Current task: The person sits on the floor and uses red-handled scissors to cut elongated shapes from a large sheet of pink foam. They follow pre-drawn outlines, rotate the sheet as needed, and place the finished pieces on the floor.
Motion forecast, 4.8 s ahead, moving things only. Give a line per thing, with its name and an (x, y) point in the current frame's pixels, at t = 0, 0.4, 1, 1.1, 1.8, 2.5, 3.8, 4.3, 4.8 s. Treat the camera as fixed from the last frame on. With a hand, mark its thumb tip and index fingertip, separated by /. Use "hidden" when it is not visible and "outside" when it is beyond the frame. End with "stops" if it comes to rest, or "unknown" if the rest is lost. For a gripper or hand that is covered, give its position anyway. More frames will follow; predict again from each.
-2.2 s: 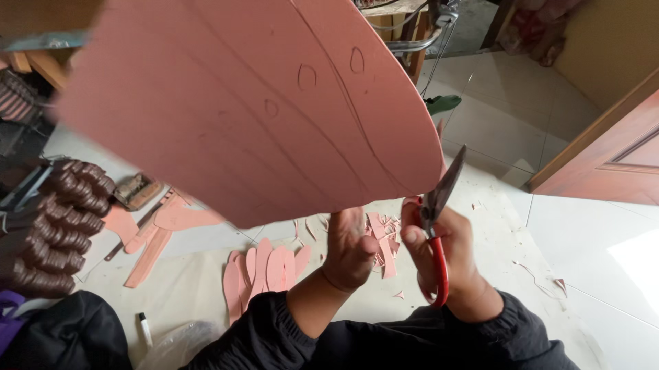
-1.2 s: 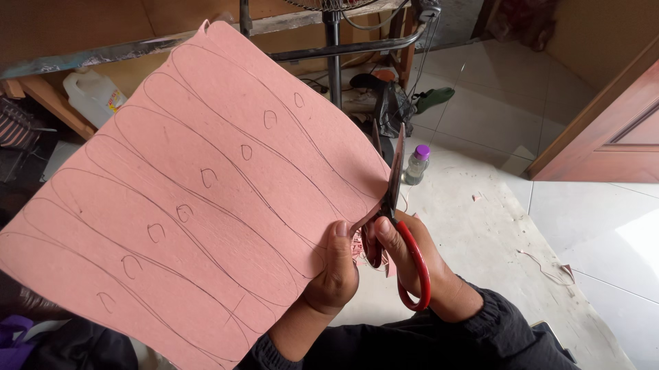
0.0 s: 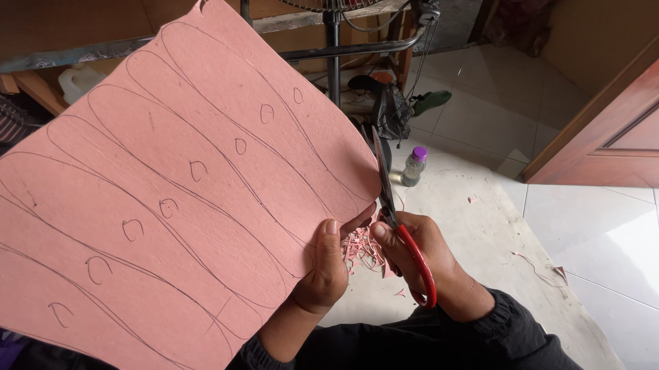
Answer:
large pink foam sheet with outlines: (182, 190) (199, 190) (194, 189) (193, 192) (206, 182) (205, 165) (258, 114) (303, 117) (276, 131)
red-handled scissors: (390, 213) (391, 215) (393, 213) (393, 214) (399, 208) (391, 196) (400, 236) (424, 252) (408, 261)
left hand: (330, 220)/(369, 209) (338, 227)/(377, 224) (338, 226)/(376, 221) (337, 227)/(376, 222) (340, 226)/(375, 226) (331, 210)/(367, 208) (332, 196)/(355, 195) (360, 218)/(367, 220) (345, 226)/(348, 219)
right hand: (376, 224)/(384, 251) (383, 222)/(382, 248) (380, 221)/(385, 250) (379, 222)/(385, 251) (387, 211)/(394, 247) (381, 200)/(378, 229) (387, 263)/(392, 263) (421, 281)/(418, 272) (413, 295)/(407, 286)

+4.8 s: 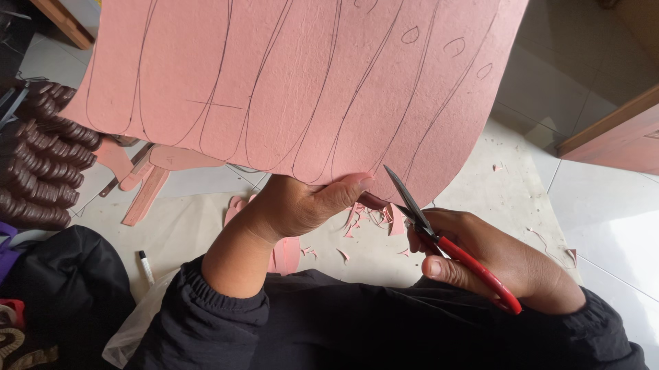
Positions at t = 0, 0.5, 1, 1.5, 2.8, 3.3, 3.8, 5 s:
large pink foam sheet with outlines: (299, 51) (307, 40) (301, 39) (306, 38) (310, 26) (293, 25) (282, 30) (278, 37)
red-handled scissors: (427, 229) (439, 227) (437, 227) (434, 227) (427, 224) (431, 216) (431, 210) (433, 195)
left hand: (366, 182)/(369, 174) (373, 180)/(375, 173) (372, 180)/(371, 181) (371, 177)/(371, 169) (373, 179)/(380, 185) (375, 177)/(381, 179) (380, 176)/(395, 177) (385, 166)/(398, 162)
right hand: (432, 267)/(417, 253) (436, 264)/(426, 247) (433, 261)/(426, 247) (428, 264)/(421, 244) (415, 249)/(425, 248) (422, 238)/(427, 250) (421, 227)/(433, 254) (423, 204)/(431, 248)

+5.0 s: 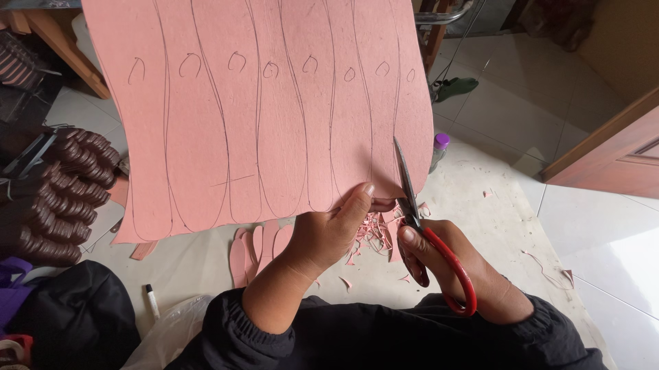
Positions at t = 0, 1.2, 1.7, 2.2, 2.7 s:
large pink foam sheet with outlines: (273, 87) (274, 92) (277, 109) (265, 119) (255, 119)
red-handled scissors: (414, 217) (409, 214) (400, 218) stops
left hand: (367, 191)/(381, 187) (333, 176)/(347, 194) (334, 188)/(363, 195) (334, 195)/(366, 204) (335, 196)/(371, 203)
right hand: (405, 225)/(417, 267) (393, 220)/(413, 258) (384, 227)/(395, 266) stops

